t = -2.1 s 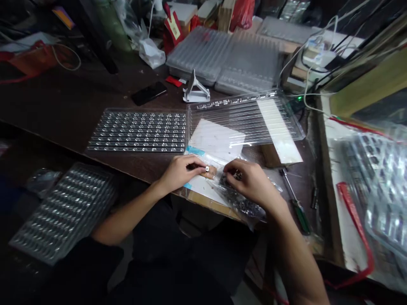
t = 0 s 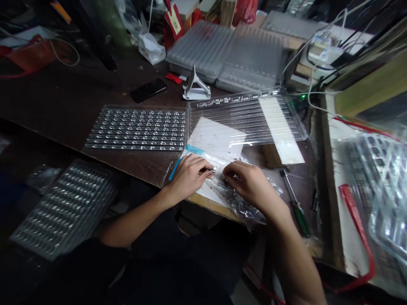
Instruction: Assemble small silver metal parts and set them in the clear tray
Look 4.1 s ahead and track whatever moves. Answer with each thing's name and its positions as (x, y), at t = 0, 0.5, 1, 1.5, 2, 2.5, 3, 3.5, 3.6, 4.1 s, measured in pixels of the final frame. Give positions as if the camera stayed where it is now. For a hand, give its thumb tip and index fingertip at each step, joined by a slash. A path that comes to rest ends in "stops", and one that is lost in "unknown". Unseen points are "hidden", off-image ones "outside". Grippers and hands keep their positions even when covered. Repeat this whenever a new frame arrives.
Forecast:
small silver metal part: (212, 170) (196, 163) (184, 109) (178, 109) hidden hidden hidden hidden hidden hidden
small silver metal part: hidden hidden hidden hidden (201, 103) (204, 167) (205, 170) (198, 167) (198, 165) (212, 167)
left hand: (213, 171)/(210, 171) (198, 165)/(196, 155) (181, 108)/(183, 106) (172, 106)/(176, 105) (199, 104)/(200, 102) (200, 165)/(202, 164) (204, 170)/(205, 169) (196, 168)/(198, 165) (196, 166)/(198, 163) (210, 167)/(210, 165)
right hand: (228, 175)/(224, 176) (208, 172)/(202, 172) (212, 169)/(203, 162) (227, 178)/(224, 176) (229, 178)/(226, 181) (228, 173)/(218, 173) (219, 168)/(212, 168) (205, 173)/(202, 174) (212, 171)/(206, 168) (230, 167)/(229, 169)

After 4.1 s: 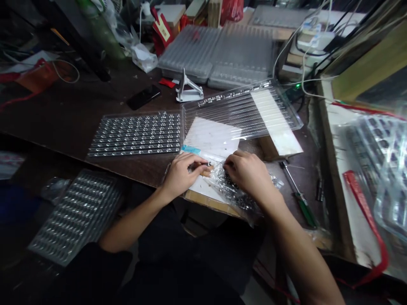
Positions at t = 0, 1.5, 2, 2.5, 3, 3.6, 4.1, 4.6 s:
small silver metal part: (209, 164) (186, 166) (173, 108) hidden hidden hidden hidden hidden
small silver metal part: hidden hidden hidden hidden (203, 100) (202, 168) (201, 169) (194, 165)
left hand: (206, 165)/(206, 163) (189, 168)/(186, 154) (170, 110)/(172, 109) (168, 107)/(174, 105) (200, 105)/(202, 103) (199, 166)/(201, 166) (199, 167)/(202, 167) (193, 165)/(195, 163)
right hand: (227, 163)/(227, 166) (204, 171)/(199, 172) (210, 169)/(201, 162) (229, 175)/(225, 178) (229, 168)/(220, 167) (217, 163)/(212, 165) (212, 166)/(205, 166) (208, 170)/(202, 167)

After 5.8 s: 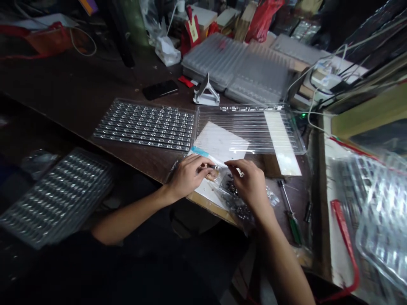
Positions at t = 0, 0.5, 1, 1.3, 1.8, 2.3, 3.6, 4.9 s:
small silver metal part: (215, 168) (179, 112) (186, 109) hidden hidden hidden hidden hidden
small silver metal part: hidden hidden hidden hidden (227, 107) (210, 170) (200, 165) (216, 173)
left hand: (212, 169)/(213, 165) (180, 118)/(181, 110) (184, 107)/(185, 109) (190, 103)/(194, 104) (225, 108)/(226, 107) (207, 167)/(208, 166) (199, 166)/(201, 164) (215, 173)/(213, 172)
right hand: (231, 167)/(223, 166) (214, 177)/(203, 178) (208, 176)/(202, 175) (234, 183)/(230, 179) (235, 180)/(229, 184) (232, 176)/(222, 175) (222, 179)/(217, 172) (233, 176)/(223, 174)

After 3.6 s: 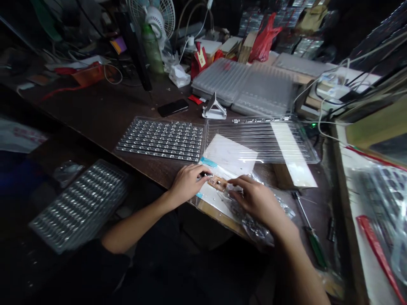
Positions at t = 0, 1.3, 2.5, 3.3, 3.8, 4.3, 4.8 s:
small silver metal part: (209, 175) (225, 184) (192, 127) hidden hidden hidden hidden
small silver metal part: hidden hidden hidden hidden (237, 120) (219, 181) (218, 183)
left hand: (208, 177)/(210, 174) (224, 184)/(222, 183) (191, 130)/(192, 128) (214, 121)/(216, 120) (234, 125)/(235, 121) (217, 181)/(218, 179) (218, 183)/(219, 181)
right hand: (231, 189)/(226, 183) (242, 186)/(232, 184) (219, 184)/(214, 184) (248, 197)/(241, 197) (245, 196)/(238, 195) (244, 191)/(238, 191) (232, 184)/(223, 184)

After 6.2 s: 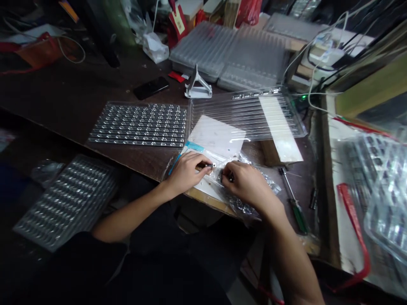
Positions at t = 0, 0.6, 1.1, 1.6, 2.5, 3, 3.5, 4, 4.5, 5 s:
small silver metal part: (213, 165) (209, 161) (182, 120) (181, 103) hidden hidden hidden hidden hidden hidden
small silver metal part: hidden hidden hidden hidden hidden (234, 110) (205, 166) (204, 167) (196, 162) (211, 160)
left hand: (210, 166)/(210, 165) (204, 161)/(205, 159) (179, 123)/(183, 121) (178, 104)/(180, 102) (222, 96)/(224, 94) (230, 114)/(231, 112) (203, 164)/(205, 164) (201, 165)/(206, 164) (194, 164)/(196, 161) (209, 162)/(210, 160)
right hand: (226, 175)/(224, 177) (222, 163)/(216, 163) (209, 170)/(202, 170) (219, 166)/(211, 164) (233, 177)/(227, 180) (231, 168)/(226, 169) (225, 166)/(217, 165) (216, 167)/(210, 167) (205, 170)/(200, 170) (234, 181)/(231, 177)

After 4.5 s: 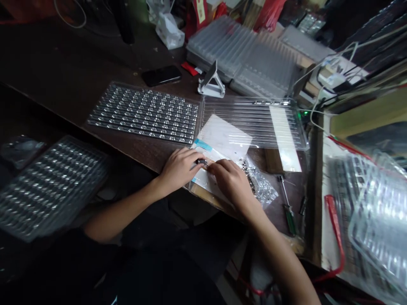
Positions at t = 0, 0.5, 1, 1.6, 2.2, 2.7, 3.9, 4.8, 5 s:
small silver metal part: (204, 161) (221, 162) (221, 166) (204, 162) (192, 98) hidden hidden hidden hidden
small silver metal part: hidden hidden hidden hidden hidden hidden (216, 165) (207, 159) (206, 159)
left hand: (203, 164)/(205, 161) (220, 163)/(220, 162) (220, 168)/(220, 167) (204, 163)/(204, 156) (191, 99)/(191, 98) (206, 94)/(207, 96) (212, 163)/(214, 163) (206, 157)/(208, 157) (205, 160)/(208, 158)
right hand: (213, 170)/(206, 169) (240, 184)/(237, 180) (244, 177)/(238, 179) (219, 169)/(212, 168) (228, 167)/(219, 165) (244, 181)/(237, 182) (234, 180)/(228, 175) (226, 169)/(216, 166) (217, 168)/(210, 166)

